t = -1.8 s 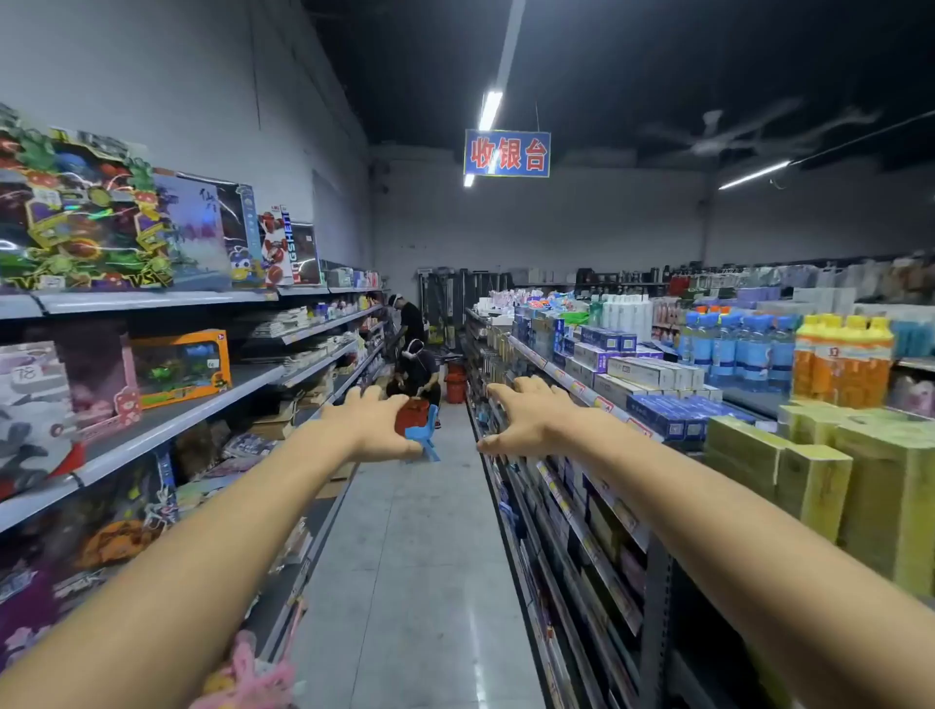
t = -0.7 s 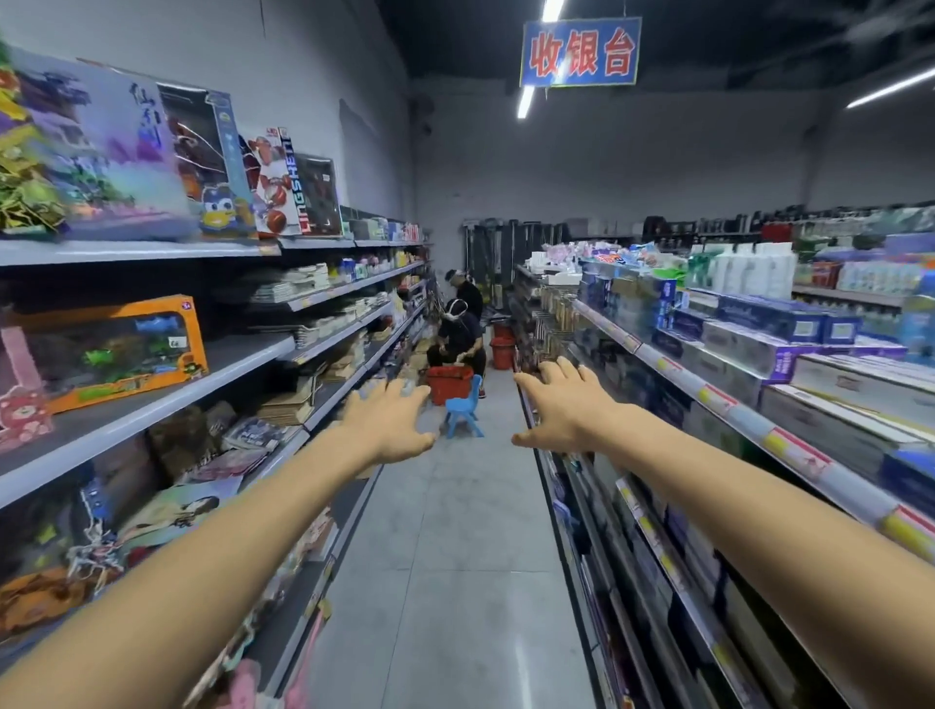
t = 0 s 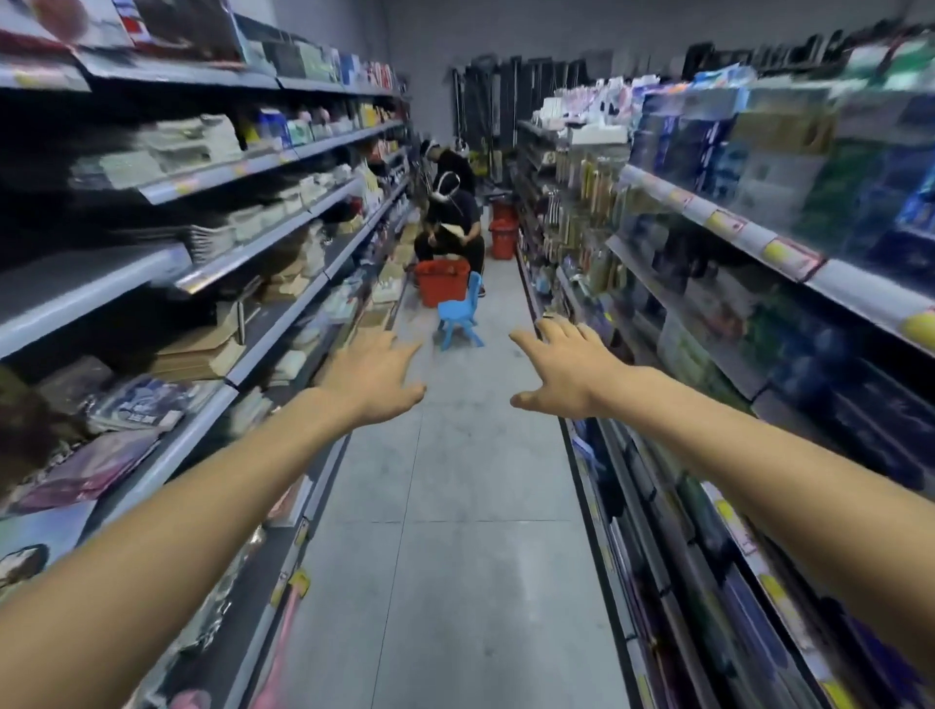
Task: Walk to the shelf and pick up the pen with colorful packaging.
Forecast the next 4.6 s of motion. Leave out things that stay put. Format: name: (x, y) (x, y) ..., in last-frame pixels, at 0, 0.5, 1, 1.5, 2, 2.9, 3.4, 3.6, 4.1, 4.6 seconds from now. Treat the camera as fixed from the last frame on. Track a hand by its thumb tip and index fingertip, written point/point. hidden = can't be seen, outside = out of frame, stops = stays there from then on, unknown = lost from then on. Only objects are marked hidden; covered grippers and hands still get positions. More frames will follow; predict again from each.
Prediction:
left hand: (425, 386)/(415, 339) (454, 282)/(446, 256) (429, 205)/(423, 187) (441, 180)/(434, 166) (441, 158)/(434, 148) (438, 160)/(428, 152) (405, 179)/(395, 177) (392, 189)/(383, 189) (380, 203)/(372, 206) (384, 235)/(375, 237)
right hand: (508, 399)/(519, 333) (496, 279)/(502, 248) (450, 208)/(458, 185) (455, 186)/(459, 167) (450, 166)/(453, 150) (446, 163)/(439, 153) (412, 184)/(399, 178) (401, 194)/(388, 189) (390, 206)/(375, 206) (391, 235)/(380, 239)

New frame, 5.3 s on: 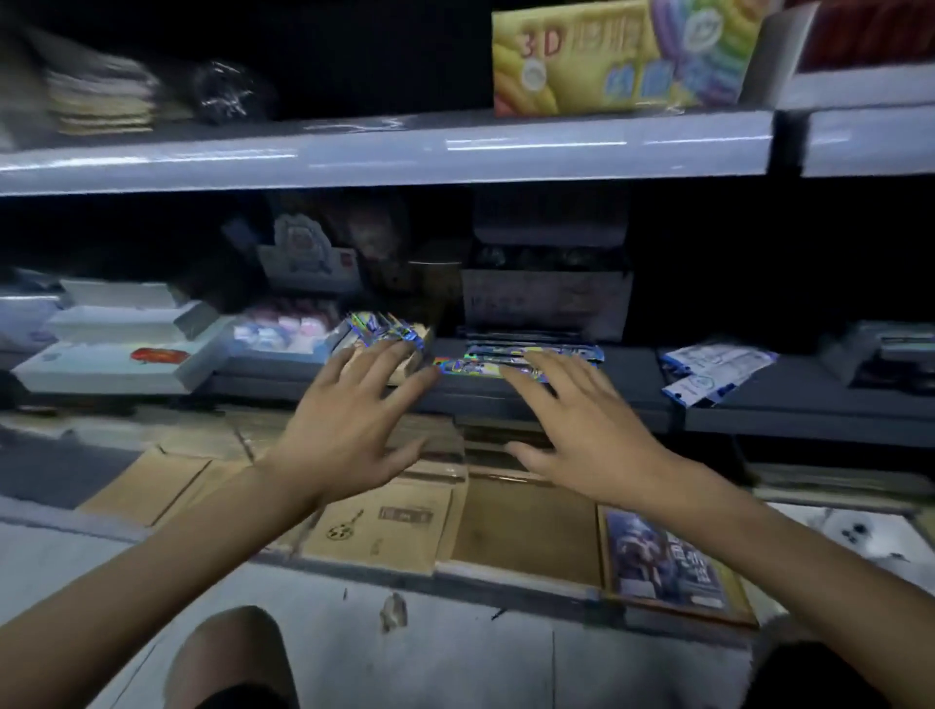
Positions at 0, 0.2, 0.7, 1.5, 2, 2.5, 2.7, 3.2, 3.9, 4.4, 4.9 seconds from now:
bunch of pens in colorful holographic packaging: (384, 330) (384, 330) (384, 330) (360, 327) (358, 323) (371, 317) (381, 311) (444, 374) (514, 446) (517, 393) (469, 411)
left hand: (425, 443)/(427, 370) (423, 473)/(417, 384) (387, 403)/(374, 348) (337, 345)/(320, 315) (331, 350)/(311, 317) (342, 349)/(327, 314) (368, 349)/(325, 294) (440, 393)/(422, 370) (497, 467)/(488, 440) (512, 414)/(478, 321) (510, 393)/(532, 405)
right hand: (505, 438)/(507, 357) (499, 464)/(502, 369) (440, 405)/(452, 341) (341, 347)/(389, 324) (370, 344)/(383, 336) (391, 325)/(400, 322) (403, 310)/(407, 299) (455, 345)/(449, 340) (540, 419)/(533, 413) (551, 434)/(572, 422) (485, 469)/(491, 425)

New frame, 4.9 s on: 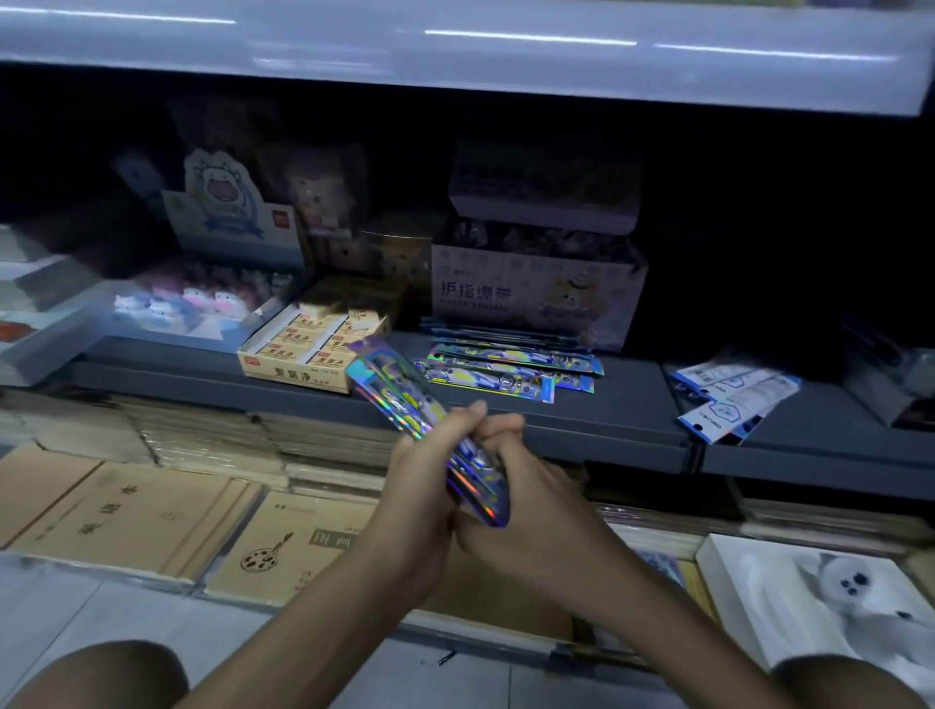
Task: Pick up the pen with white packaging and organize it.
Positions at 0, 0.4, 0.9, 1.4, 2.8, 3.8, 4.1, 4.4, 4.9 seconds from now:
bunch of pens in colorful holographic packaging: (431, 431) (374, 444) (405, 449) (412, 453) (423, 395) (452, 255) (471, 282) (507, 292) (509, 303)
bunch of pens in colorful holographic packaging: (508, 361) (508, 361) (486, 371) (477, 402) (450, 369) (462, 259) (485, 296) (518, 310) (516, 320)
left hand: (489, 412)/(515, 428) (411, 397)/(395, 426) (442, 404)/(448, 419) (442, 420)/(454, 424) (481, 365)/(457, 379) (508, 257)/(484, 249) (494, 300)/(502, 292) (532, 344)/(531, 300) (543, 327)/(548, 302)
right hand: (448, 517)/(459, 453) (477, 381)/(501, 323) (492, 378)/(508, 350) (484, 432)/(504, 367) (457, 426)/(461, 354) (511, 305)/(527, 271) (438, 299)/(478, 277) (466, 287)/(488, 306) (469, 298)/(495, 295)

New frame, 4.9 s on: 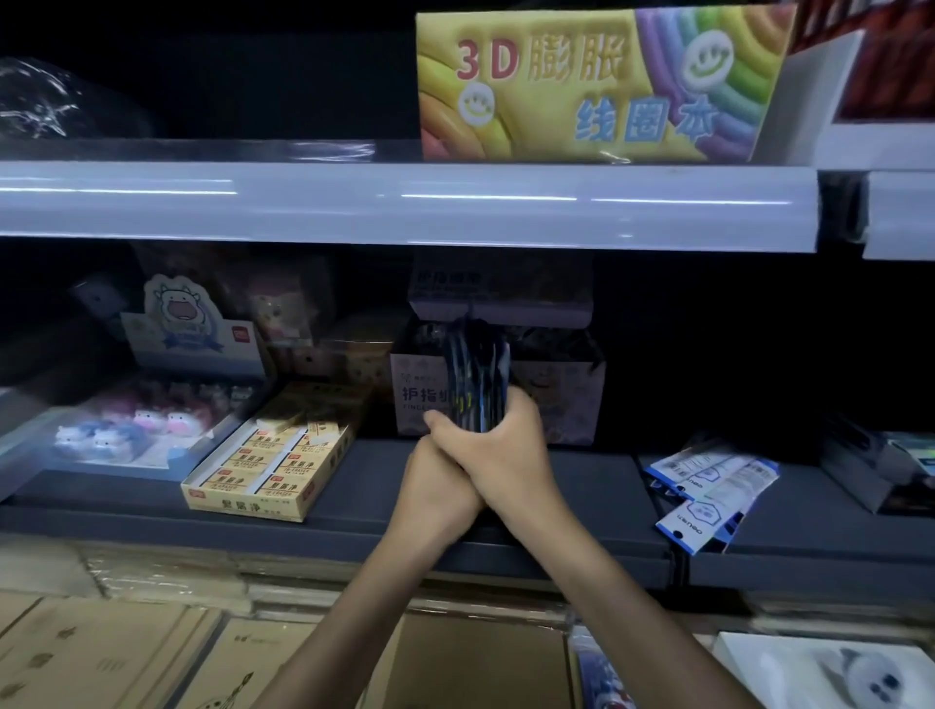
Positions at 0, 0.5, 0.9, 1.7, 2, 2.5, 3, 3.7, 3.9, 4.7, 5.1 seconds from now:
bunch of pens in colorful holographic packaging: (467, 414) (474, 417) (484, 409) (478, 412) (480, 473) (479, 468) (473, 454) (483, 458) (485, 458) (471, 459) (471, 459)
bunch of pens in colorful holographic packaging: (491, 406) (499, 412) (508, 402) (481, 398) (479, 457) (479, 452) (474, 439) (483, 440) (485, 438) (470, 437) (470, 437)
bunch of pens in white and blue packaging: (713, 493) (713, 493) (713, 493) (713, 493) (713, 493) (713, 493) (713, 493) (713, 493) (713, 493) (713, 493) (735, 480)
left hand: (505, 436)/(507, 411) (499, 450)/(500, 439) (500, 444)/(498, 450) (439, 456)/(383, 368) (443, 487)/(461, 427) (424, 488)/(451, 437) (447, 467)/(452, 414) (449, 462)/(445, 429) (457, 475)/(453, 443) (780, 509)/(712, 425) (705, 510)/(742, 463)
right hand: (426, 413)/(452, 407) (435, 428)/(461, 412) (454, 430)/(454, 414) (483, 444)/(510, 424) (478, 468)/(481, 436) (483, 487)/(477, 431) (494, 473)/(487, 438) (509, 482)/(506, 430) (508, 486)/(509, 435) (858, 491)/(841, 484) (875, 501)/(862, 504)

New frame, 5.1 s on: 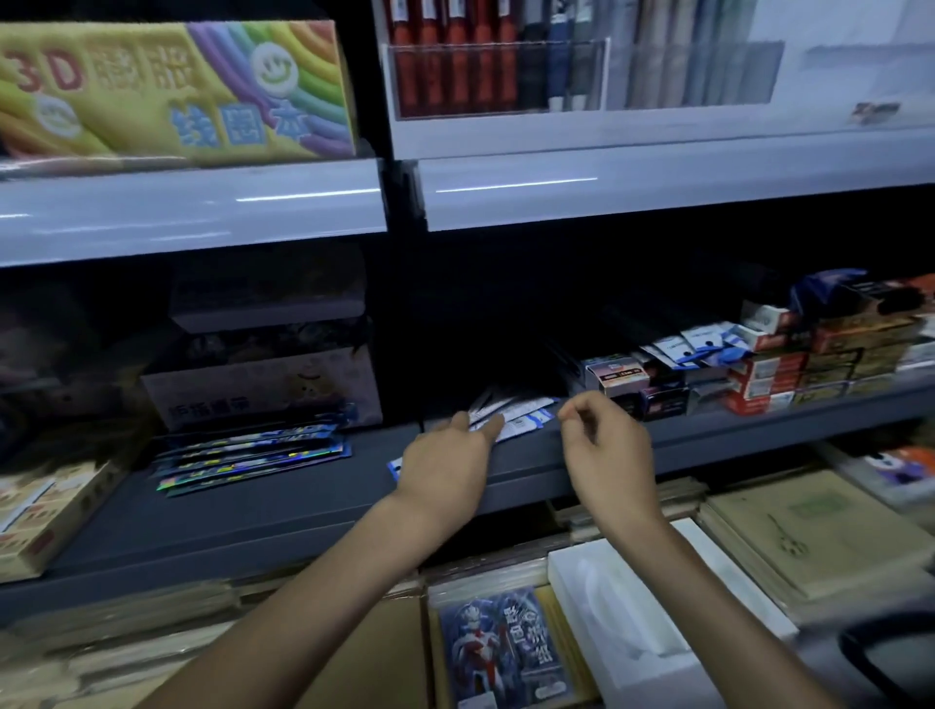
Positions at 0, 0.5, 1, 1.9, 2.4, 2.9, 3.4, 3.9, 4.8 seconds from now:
bunch of pens in white and blue packaging: (500, 424) (472, 461) (455, 485) (419, 478) (379, 465) (372, 480) (394, 490) (398, 496) (389, 486)
left hand: (470, 456)/(499, 409) (449, 483)/(459, 457) (429, 489)/(429, 436) (412, 469)/(439, 456) (412, 458)/(420, 448) (357, 440)/(408, 425) (381, 453)/(419, 451) (393, 461)/(412, 448) (392, 459)/(410, 437)
right hand: (572, 417)/(560, 421) (463, 514)/(478, 451) (516, 487)/(486, 463) (427, 499)/(405, 503) (452, 590)/(435, 559) (382, 511)/(358, 467) (431, 503)/(403, 481) (426, 502)/(405, 488) (439, 513)/(409, 451)

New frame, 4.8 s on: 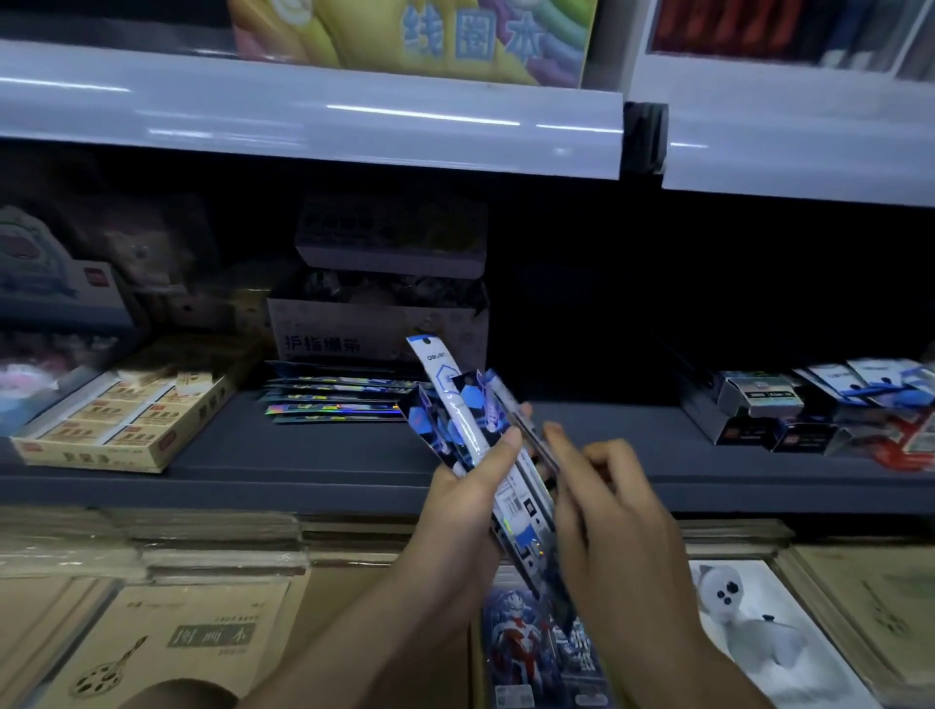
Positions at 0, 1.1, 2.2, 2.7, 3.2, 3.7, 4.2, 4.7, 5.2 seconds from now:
bunch of pens in white and blue packaging: (494, 460) (554, 514) (387, 471) (326, 496) (315, 511) (306, 519) (388, 485) (512, 468) (610, 448)
single white and blue pen pack: hidden hidden (417, 488) (336, 505) (380, 390) (450, 423) (440, 414) (525, 467) (622, 440)
left hand: (522, 434)/(537, 415) (556, 533)/(574, 538) (398, 431)/(446, 445) (353, 457)/(389, 473) (343, 473)/(371, 493) (334, 445)/(372, 464) (436, 423)/(438, 431) (530, 428)/(564, 456) (653, 424)/(660, 418)
right hand: (555, 501)/(537, 429) (621, 374)/(617, 427) (430, 379)/(427, 375) (364, 393)/(376, 403) (446, 279)/(441, 292) (516, 324)/(501, 324) (491, 445)/(510, 419) (600, 461)/(606, 474) (884, 441)/(904, 378)

